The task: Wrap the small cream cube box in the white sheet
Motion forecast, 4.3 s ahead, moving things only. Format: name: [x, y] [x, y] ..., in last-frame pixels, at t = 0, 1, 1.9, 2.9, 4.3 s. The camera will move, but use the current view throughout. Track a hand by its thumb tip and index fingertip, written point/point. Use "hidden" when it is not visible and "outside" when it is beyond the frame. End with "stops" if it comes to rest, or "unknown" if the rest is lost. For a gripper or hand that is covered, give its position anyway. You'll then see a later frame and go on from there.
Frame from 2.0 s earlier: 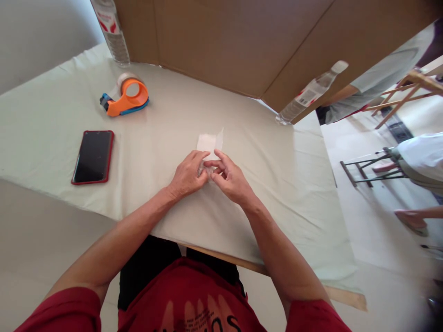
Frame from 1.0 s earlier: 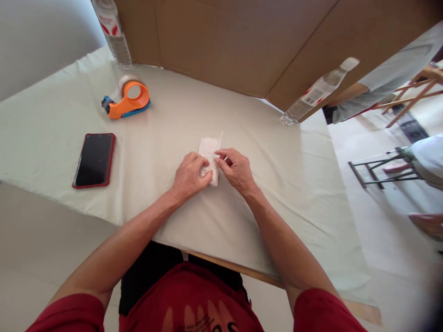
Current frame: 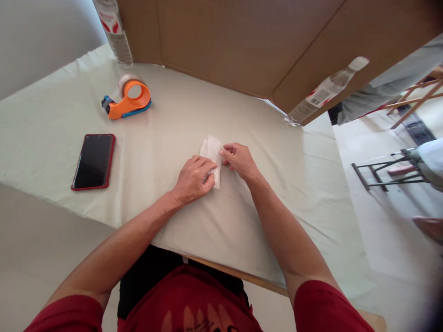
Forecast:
white wrapping sheet: [211, 160] [210, 166] [209, 173] [211, 174] [207, 175]
left hand: [210, 174]/[218, 169] [208, 173]/[203, 150] [204, 179]/[209, 165] [210, 178]/[209, 169] [210, 175]/[206, 165]
right hand: [219, 151]/[222, 150] [213, 156]/[215, 160] [215, 177]/[208, 170] [212, 172]/[213, 168] [210, 170]/[208, 168]

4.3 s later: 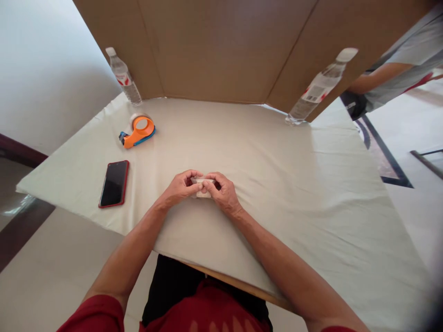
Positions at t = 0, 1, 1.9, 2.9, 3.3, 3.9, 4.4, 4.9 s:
left hand: [204, 186]/[202, 177] [207, 192]/[204, 176] [206, 193]/[206, 186] [202, 187]/[200, 172] [201, 187]/[199, 172] [205, 188]/[201, 170] [205, 188]/[202, 169] [205, 187]/[201, 175]
right hand: [204, 181]/[203, 180] [209, 182]/[204, 179] [211, 181]/[205, 187] [217, 178]/[215, 169] [216, 178]/[215, 168] [210, 182]/[210, 170] [215, 175]/[211, 169] [216, 174]/[213, 170]

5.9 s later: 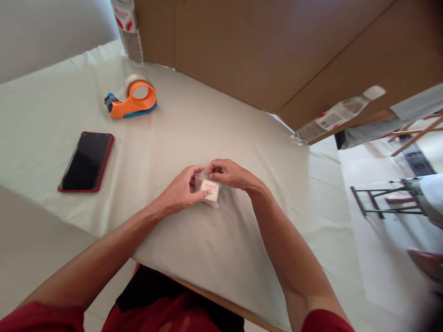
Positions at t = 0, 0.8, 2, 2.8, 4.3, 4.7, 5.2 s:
left hand: [208, 191]/[204, 170] [208, 191]/[203, 165] [207, 196]/[208, 169] [208, 196]/[209, 169] [205, 202]/[210, 171] [205, 201]/[210, 171] [201, 197]/[205, 158]
right hand: [212, 176]/[208, 177] [209, 176]/[210, 180] [218, 175]/[208, 181] [217, 177]/[205, 180] [218, 184]/[211, 189] [218, 178]/[213, 184] [223, 163]/[220, 166]

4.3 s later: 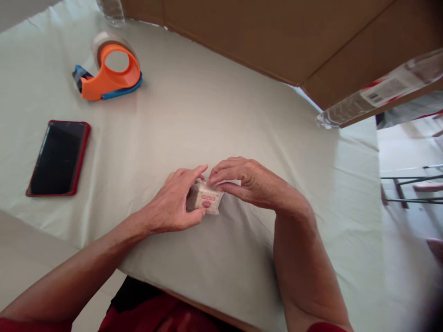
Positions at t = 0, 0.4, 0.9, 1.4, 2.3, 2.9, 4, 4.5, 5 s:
small cream cube box: [208, 200] [207, 199] [204, 191] [191, 220] [201, 195] [201, 195] [206, 182] [288, 206] [288, 206]
white wrapping sheet: [208, 197] [207, 195] [205, 186] [206, 195] [214, 180] [209, 168] [199, 196] [204, 197] [204, 197]
left hand: [203, 205]/[209, 167] [202, 205]/[209, 167] [197, 200]/[201, 153] [202, 181]/[202, 173] [196, 173]/[182, 157] [173, 159]/[169, 152] [198, 202]/[202, 161] [199, 208]/[205, 167] [198, 207]/[203, 167]
right hand: [218, 185]/[209, 190] [218, 177]/[212, 184] [225, 158]/[221, 162] [236, 144]/[233, 148] [232, 164]/[229, 170] [253, 160]/[259, 152] [206, 191]/[207, 168] [280, 212]/[294, 190] [217, 194]/[224, 170]

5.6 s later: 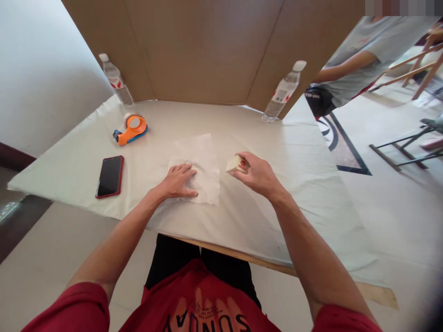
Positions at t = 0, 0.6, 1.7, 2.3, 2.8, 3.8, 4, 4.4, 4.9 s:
small cream cube box: [237, 166] [198, 169] [192, 173] [193, 170] [194, 171] [192, 174] stops
white wrapping sheet: [195, 170] [195, 170] [192, 181] [196, 168] [200, 168] [193, 169] [189, 170] [185, 172] [188, 170]
left hand: [195, 193]/[196, 173] [185, 191]/[186, 168] [181, 187]/[184, 188] [189, 170]/[186, 173] [192, 169]/[188, 172] [190, 170]/[187, 172] [180, 172]/[180, 170] [173, 172]/[166, 171] [179, 172]/[170, 179]
right hand: [230, 172]/[231, 158] [196, 177]/[194, 162] [191, 179]/[190, 167] [201, 169]/[201, 167] [202, 168]/[206, 170] [195, 176]/[195, 178] [192, 178]/[192, 177] [189, 180]/[190, 176] [190, 180]/[188, 172]

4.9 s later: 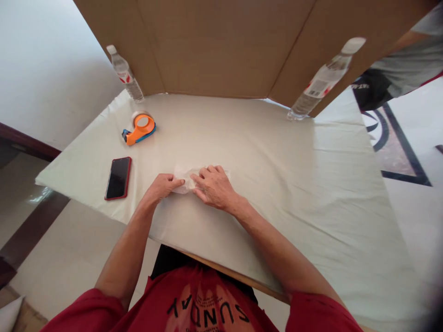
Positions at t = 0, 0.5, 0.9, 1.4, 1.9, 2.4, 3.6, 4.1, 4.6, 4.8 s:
small cream cube box: [195, 183] [195, 182] [197, 185] [197, 185] [203, 184] stops
white wrapping sheet: [192, 180] [197, 179] [200, 179] [201, 179] [212, 172] [212, 172] [205, 166] stops
left hand: [184, 179]/[175, 186] [189, 177]/[184, 179] [192, 186]/[198, 183] [196, 186]/[200, 186] [195, 186]/[201, 185] [195, 186]/[200, 186] [195, 185]/[201, 186] [194, 186]/[198, 170] [198, 183]/[200, 179] [199, 184]/[202, 177]
right hand: [195, 188]/[194, 179] [194, 187]/[194, 179] [194, 187]/[195, 167] [200, 189]/[196, 170] [207, 169]/[200, 165] [224, 184]/[229, 181] [204, 175]/[215, 159] [198, 189]/[203, 163] [206, 188]/[204, 164] [214, 178]/[211, 164]

